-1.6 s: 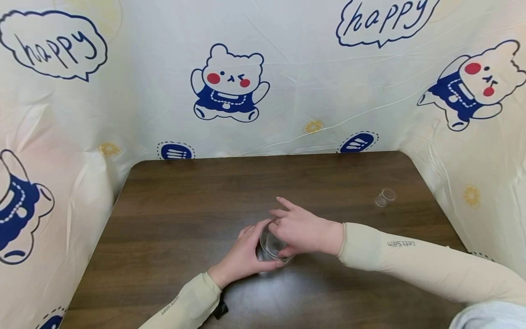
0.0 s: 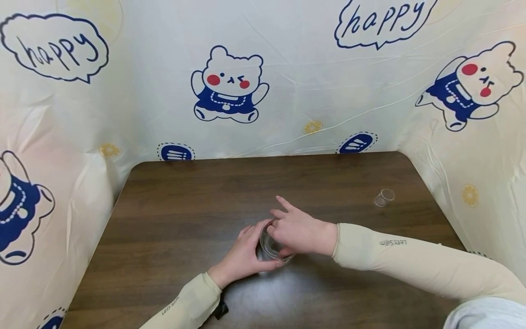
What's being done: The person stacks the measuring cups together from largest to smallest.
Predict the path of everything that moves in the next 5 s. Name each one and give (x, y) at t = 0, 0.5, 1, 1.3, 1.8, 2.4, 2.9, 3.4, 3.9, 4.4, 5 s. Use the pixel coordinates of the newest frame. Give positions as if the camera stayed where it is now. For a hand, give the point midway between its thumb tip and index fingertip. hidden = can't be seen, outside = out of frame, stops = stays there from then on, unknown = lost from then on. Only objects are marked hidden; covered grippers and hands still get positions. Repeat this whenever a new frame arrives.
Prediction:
right hand: (269, 245) (270, 242) (277, 236) (284, 233) (298, 223) (321, 215) (340, 207) (355, 200) (374, 193) (383, 193) (379, 194)

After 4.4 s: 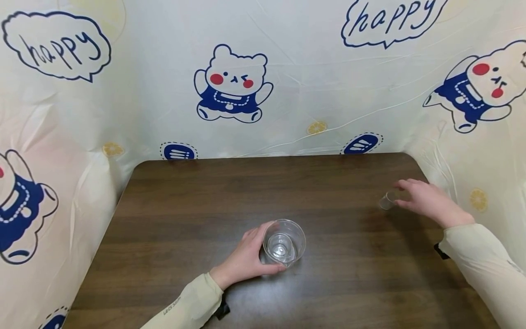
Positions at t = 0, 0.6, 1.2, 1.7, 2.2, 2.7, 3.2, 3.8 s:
smallest clear measuring cup: (390, 199) (390, 200) (389, 200) (390, 201) (389, 204) (382, 208) (369, 211) (360, 214)
right hand: (388, 196) (384, 197) (385, 197) (386, 199) (385, 201) (375, 206) (362, 209) (351, 211)

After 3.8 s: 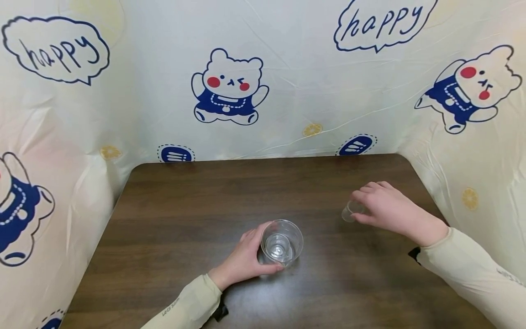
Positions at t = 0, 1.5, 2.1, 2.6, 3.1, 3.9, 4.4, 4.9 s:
smallest clear measuring cup: (353, 211) (317, 216) (301, 220) (287, 227) (282, 235) (279, 242) stops
right hand: (346, 210) (311, 216) (295, 219) (282, 228) (274, 236) (272, 242) stops

